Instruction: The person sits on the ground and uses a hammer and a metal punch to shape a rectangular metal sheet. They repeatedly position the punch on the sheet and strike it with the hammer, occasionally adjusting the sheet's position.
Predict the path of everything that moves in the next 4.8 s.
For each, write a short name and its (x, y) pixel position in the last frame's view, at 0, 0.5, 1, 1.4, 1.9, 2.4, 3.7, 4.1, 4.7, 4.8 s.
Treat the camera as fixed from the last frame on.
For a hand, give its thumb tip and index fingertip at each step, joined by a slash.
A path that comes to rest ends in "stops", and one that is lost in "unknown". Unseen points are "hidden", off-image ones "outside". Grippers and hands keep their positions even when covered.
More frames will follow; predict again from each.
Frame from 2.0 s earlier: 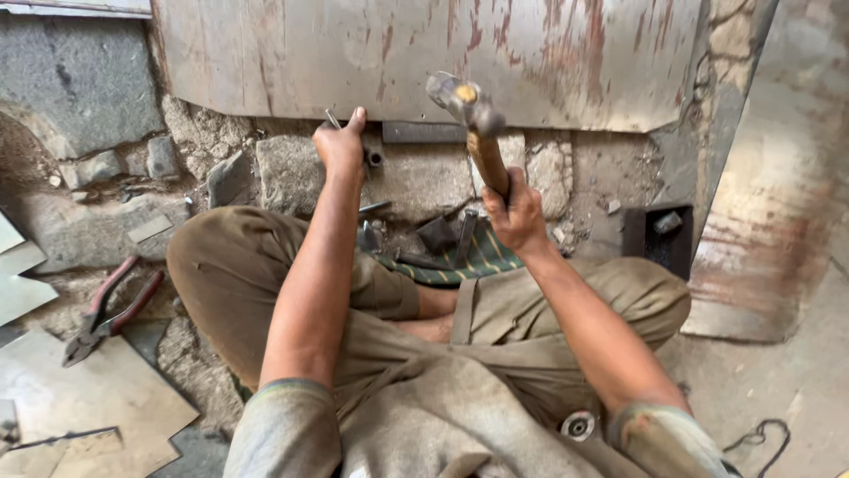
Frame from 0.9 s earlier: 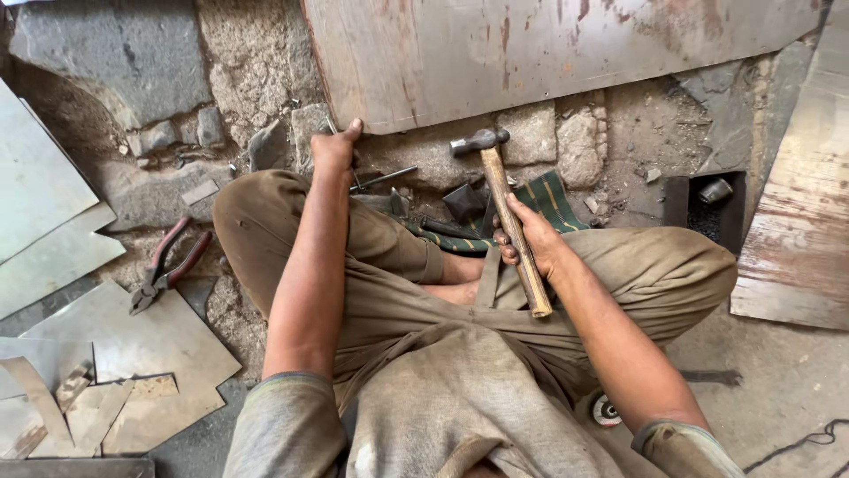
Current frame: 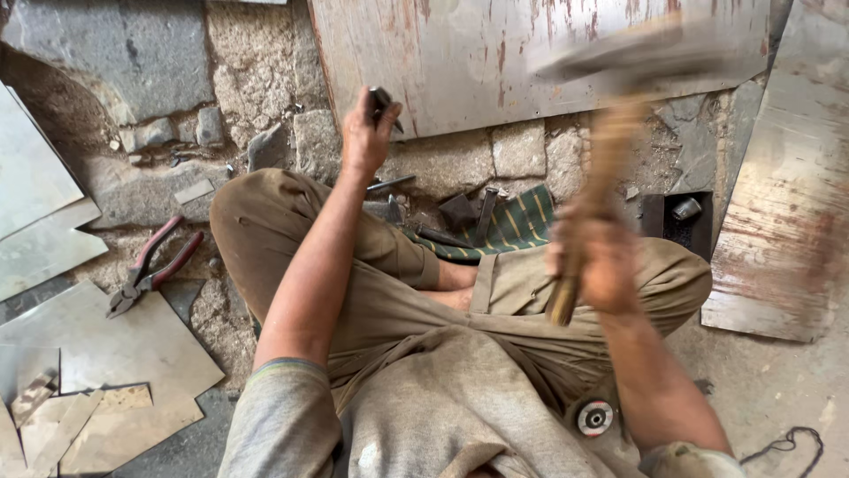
ball-peen hammer with wooden handle: (608, 153) (511, 157) (625, 99) (479, 129) (513, 246) (514, 301) (514, 301) (514, 197) (487, 95) (485, 93)
rust-streaked metal sheet: (524, 56) (524, 56) (550, 12) (559, 19) (584, 9) (581, 109) outside outside outside outside
metal punches: (381, 108) (380, 103) (352, 82) (357, 82) (375, 98) (393, 173) (428, 161) (384, 40) (402, 22) (402, 13)
left hand: (395, 99)/(385, 98) (390, 102)/(388, 99) (378, 91)/(364, 95) (381, 86)/(366, 82) (400, 108)/(398, 109) (391, 123)/(399, 136) (454, 142)/(436, 165) (413, 57)/(376, 43) (431, 36)/(393, 17) (432, 34)/(395, 20)
right hand: (603, 225)/(575, 207) (517, 199)/(510, 198) (593, 206)/(575, 175) (490, 167)/(500, 171) (518, 219)/(522, 223) (578, 256)/(569, 248) (628, 72)/(650, 72) (494, 193)/(513, 163) (489, 124)/(497, 83) (483, 131)/(490, 89)

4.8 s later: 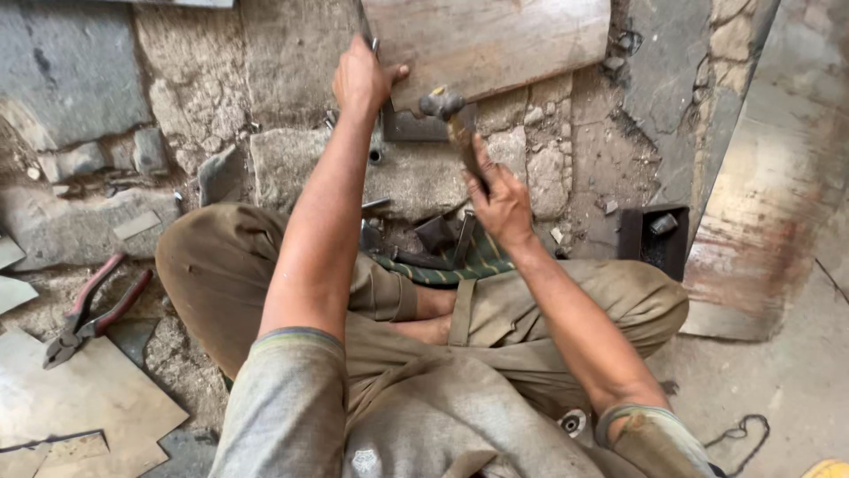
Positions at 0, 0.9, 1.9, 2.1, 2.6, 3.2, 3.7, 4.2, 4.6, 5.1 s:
ball-peen hammer with wooden handle: (466, 146) (469, 141) (483, 259) (480, 262) (494, 258) (459, 184) (494, 211) (578, 224) (485, 227) (479, 247)
rust-streaked metal sheet: (488, 46) (492, 50) (462, 84) (460, 78) (460, 78) (460, 78) (450, 65) (480, 52) (455, 56) (432, 82)
metal punches: (374, 49) (380, 58) (334, 99) (320, 117) (359, 123) (379, 142) (332, 104) (366, 80) (343, 78) (303, 107)
left hand: (406, 72)/(367, 55) (409, 78)/(371, 56) (364, 109)/(336, 87) (326, 104)/(321, 88) (366, 110)/(351, 105) (399, 146)/(395, 141) (357, 116)/(339, 114) (386, 90)/(364, 88) (365, 90)/(354, 92) (324, 115)/(308, 114)
right hand: (461, 178)/(471, 141) (464, 175)/(478, 135) (480, 241)/(472, 231) (484, 249)/(468, 253) (483, 277)/(481, 267) (464, 225)/(483, 207) (497, 233)/(494, 245) (491, 192)/(490, 178) (490, 231)/(481, 252) (486, 235)/(471, 261)

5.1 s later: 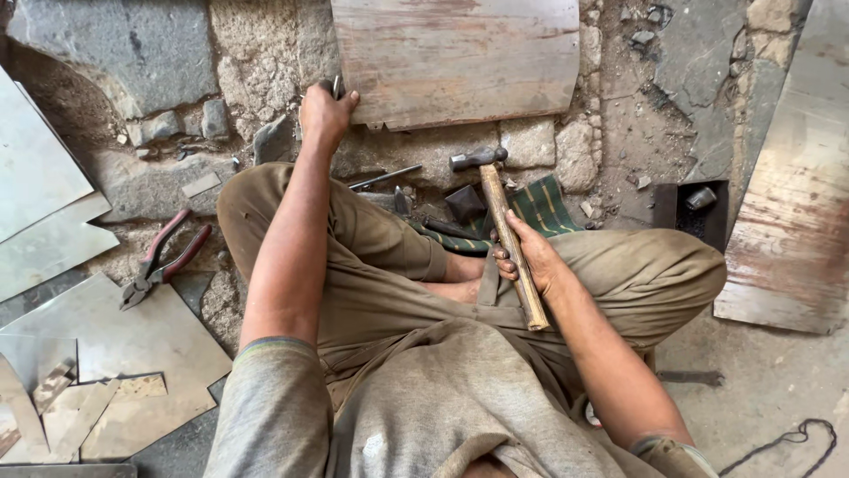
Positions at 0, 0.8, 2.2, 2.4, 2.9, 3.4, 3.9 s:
ball-peen hammer with wooden handle: (504, 223) (511, 211) (544, 135) (796, 236) (518, 191) (515, 236) (505, 238)
rust-streaked metal sheet: (458, 60) (459, 54) (481, 35) (498, 30) (463, 33) (413, 69) (401, 66)
metal punches: (336, 89) (382, 98) (374, 93) (388, 88) (350, 82) (273, 91) (262, 96)
left hand: (355, 96)/(341, 96) (385, 84)/(378, 81) (404, 99)/(391, 97) (415, 92)/(395, 87) (372, 86)/(362, 81) (297, 98)/(277, 98) (290, 106)/(278, 109)
right hand: (511, 211)/(496, 238) (518, 222)/(508, 242) (558, 197)/(541, 192) (673, 246)/(641, 186) (527, 201)/(519, 228) (521, 225)/(506, 255) (515, 227)/(500, 257)

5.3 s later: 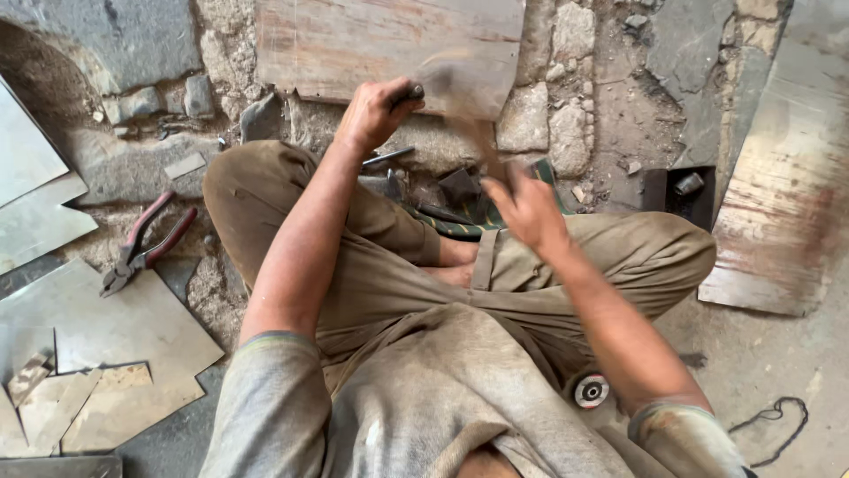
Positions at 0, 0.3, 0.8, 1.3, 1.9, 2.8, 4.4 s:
ball-peen hammer with wooden handle: (483, 143) (527, 138) (757, 176) (513, 130) (513, 185) (518, 179) (500, 133)
rust-streaked metal sheet: (387, 50) (387, 50) (395, 23) (387, 24) (320, 43) (325, 38) (339, 17)
metal punches: (406, 94) (337, 84) (348, 98) (338, 88) (233, 76) (372, 89) (357, 83)
left hand: (418, 106)/(418, 95) (357, 87)/(356, 80) (374, 87)/(367, 100) (354, 75)/(340, 86) (259, 71)/(256, 73) (376, 74)/(362, 66) (380, 78)/(358, 84)
right hand: (493, 180)/(501, 176) (534, 184)/(521, 196) (651, 208)/(619, 150) (518, 172)/(508, 188) (525, 197)/(510, 221) (533, 208)/(515, 227) (501, 155)/(502, 162)

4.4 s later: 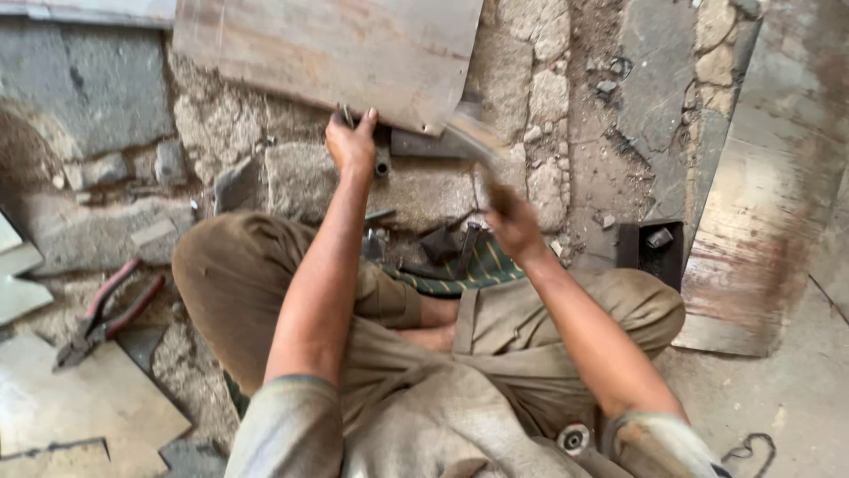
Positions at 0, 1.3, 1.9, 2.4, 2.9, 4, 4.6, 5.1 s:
ball-peen hammer with wooden handle: (488, 170) (517, 303) (517, 303) (517, 303) (517, 303) (517, 303) (495, 297) (481, 294)
rust-streaked metal sheet: (332, 56) (258, 150) outside stops
rust-streaked metal sheet: (763, 179) (763, 179) (763, 179) (737, 233) (747, 236) (625, 145) (348, 13) (300, 65)
metal punches: (348, 117) (208, 379) (137, 107) hidden hidden (541, 262) (206, 224) (172, 149)
left hand: (370, 113)/(349, 118) (229, 332)/(231, 345) (172, 103)/(157, 139) unknown
right hand: (489, 192)/(490, 196) (423, 266)/(418, 262) (342, 119)/(332, 113) (716, 291)/(702, 295) (697, 320)/(683, 319) (623, 295)/(619, 291) (453, 136)/(451, 136) (471, 268)/(492, 243)

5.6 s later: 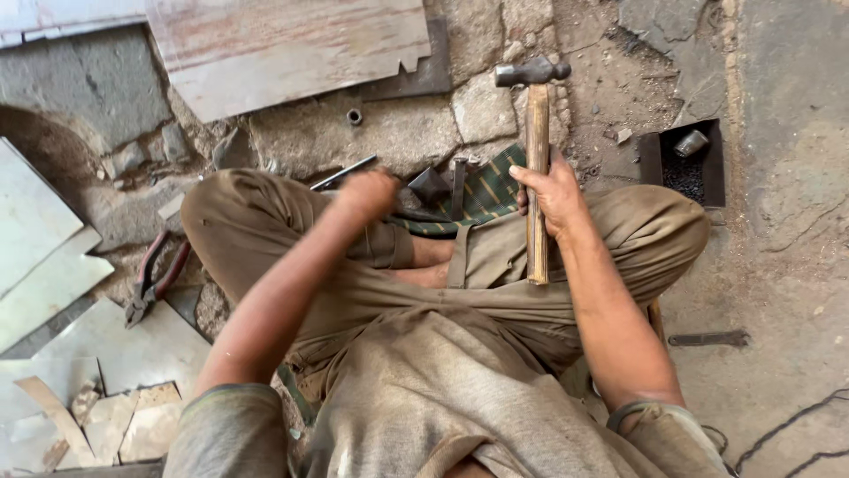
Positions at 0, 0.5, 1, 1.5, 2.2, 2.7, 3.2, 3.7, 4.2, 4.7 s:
ball-peen hammer with wooden handle: (537, 153) (529, 164) (531, 166) (604, 51) (477, 51) (513, 42) (512, 100) (525, 180) (519, 170) (510, 162)
rust-streaked metal sheet: (292, 46) (292, 46) (292, 46) (292, 46) (292, 46) (292, 46) (292, 46) outside outside outside
small dark steel block: (427, 186) (440, 185) (442, 188) (390, 68) (420, 37) (428, 32) (426, 72) (402, 139) (402, 139) (393, 123)
left hand: (394, 189)/(391, 185) (432, 189)/(437, 183) (431, 194)/(439, 172) (398, 97)/(391, 35) (440, 78)/(426, 25) (440, 72)/(426, 14) (435, 107)/(423, 53) (230, 102)/(213, 116) (393, 108)/(382, 93) (400, 141)/(371, 96)
right hand: (510, 174)/(523, 155) (507, 179)/(517, 165) (509, 177)/(520, 168) (558, 135)/(574, 100) (504, 95)/(524, 83) (513, 99)/(524, 103) (513, 117)/(520, 133) (522, 169)/(513, 194) (516, 163)/(508, 186) (508, 165)/(509, 184)

